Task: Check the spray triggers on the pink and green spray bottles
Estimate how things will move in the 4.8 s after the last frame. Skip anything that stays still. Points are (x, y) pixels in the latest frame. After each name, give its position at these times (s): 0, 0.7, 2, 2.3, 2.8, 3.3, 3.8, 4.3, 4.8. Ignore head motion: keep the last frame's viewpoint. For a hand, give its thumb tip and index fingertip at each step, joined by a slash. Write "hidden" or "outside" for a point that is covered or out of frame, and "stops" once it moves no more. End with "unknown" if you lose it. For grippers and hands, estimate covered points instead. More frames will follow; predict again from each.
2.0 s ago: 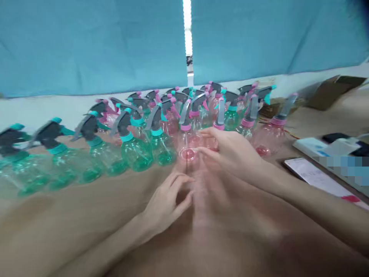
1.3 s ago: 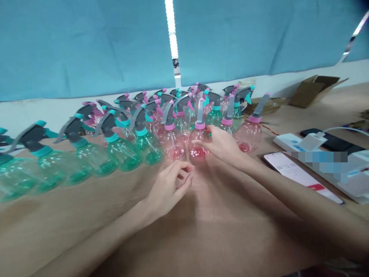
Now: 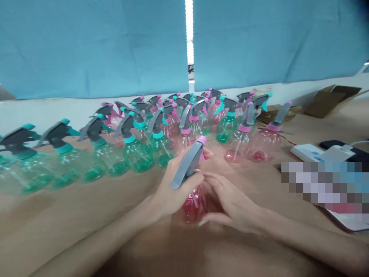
pink spray bottle with grey trigger head: (193, 187) (187, 184) hidden (188, 181) stops
left hand: (201, 172)/(212, 154) (196, 177)/(201, 172) unknown
right hand: (201, 225)/(197, 177) (213, 201)/(207, 178) (217, 199)/(208, 178) (217, 199)/(208, 178) unknown

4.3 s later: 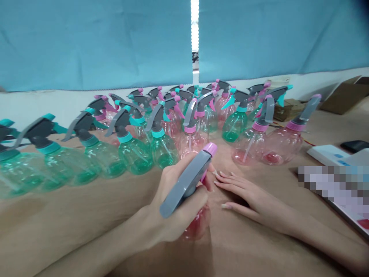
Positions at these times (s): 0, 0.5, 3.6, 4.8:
left hand: (202, 190)/(211, 187) (203, 188)/(215, 165) unknown

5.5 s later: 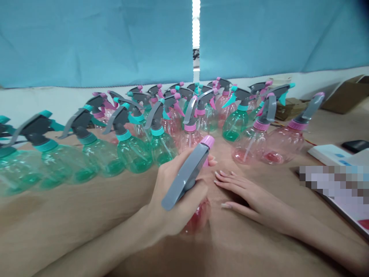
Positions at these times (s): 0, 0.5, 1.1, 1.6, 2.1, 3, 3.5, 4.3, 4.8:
pink spray bottle with grey trigger head: (192, 192) (192, 195) (193, 192) (193, 190) (194, 191) (195, 189) (213, 184) (216, 183) (223, 184)
left hand: (198, 182)/(213, 165) (201, 184)/(208, 178) (200, 184)/(215, 161) (203, 181)/(215, 161) (208, 186)/(217, 157) (207, 182)/(216, 154) (222, 180)/(236, 156) (226, 179)/(235, 160) (235, 176)/(239, 170)

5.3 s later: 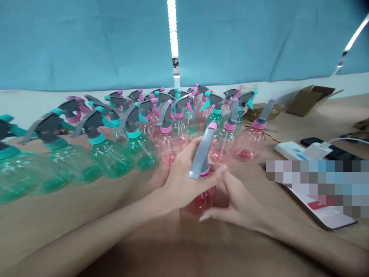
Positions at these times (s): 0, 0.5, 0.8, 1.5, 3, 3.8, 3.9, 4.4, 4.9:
pink spray bottle with grey trigger head: (202, 177) (204, 183) (209, 165) (196, 138) (195, 134) stops
pink spray bottle with grey trigger head: (227, 135) (227, 135) (227, 135) (227, 135) (225, 135) (215, 174) (206, 184) (164, 202) (166, 185)
left hand: (223, 167)/(217, 144) (214, 192)/(201, 149) (182, 204)/(187, 186) (185, 209)/(189, 188) (193, 205)/(198, 192) (218, 184)/(202, 146) (220, 183)/(205, 145) (178, 182)/(179, 178) (175, 171)/(187, 159)
right hand: (200, 220)/(199, 167) (201, 214)/(199, 174) (211, 188)/(210, 157) (198, 147)/(205, 142) (217, 140)/(226, 132) (206, 193)/(214, 167) (192, 216)/(204, 177) (181, 243)/(172, 182) (194, 232)/(185, 186)

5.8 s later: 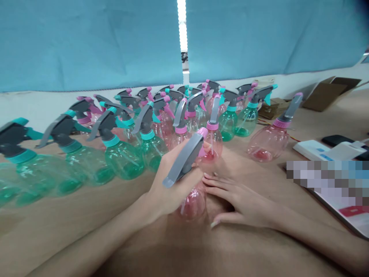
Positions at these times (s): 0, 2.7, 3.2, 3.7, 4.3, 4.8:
right hand: (214, 230)/(200, 187) (214, 213)/(202, 185) stops

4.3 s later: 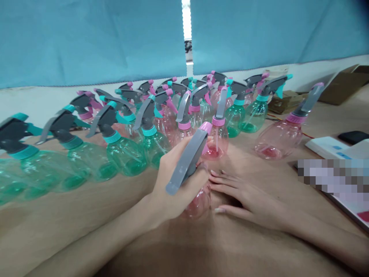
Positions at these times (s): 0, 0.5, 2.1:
pink spray bottle with grey trigger head: (193, 178) (193, 178) (198, 200)
left hand: (206, 165)/(209, 154) (205, 165)/(208, 155) (212, 193)/(226, 177)

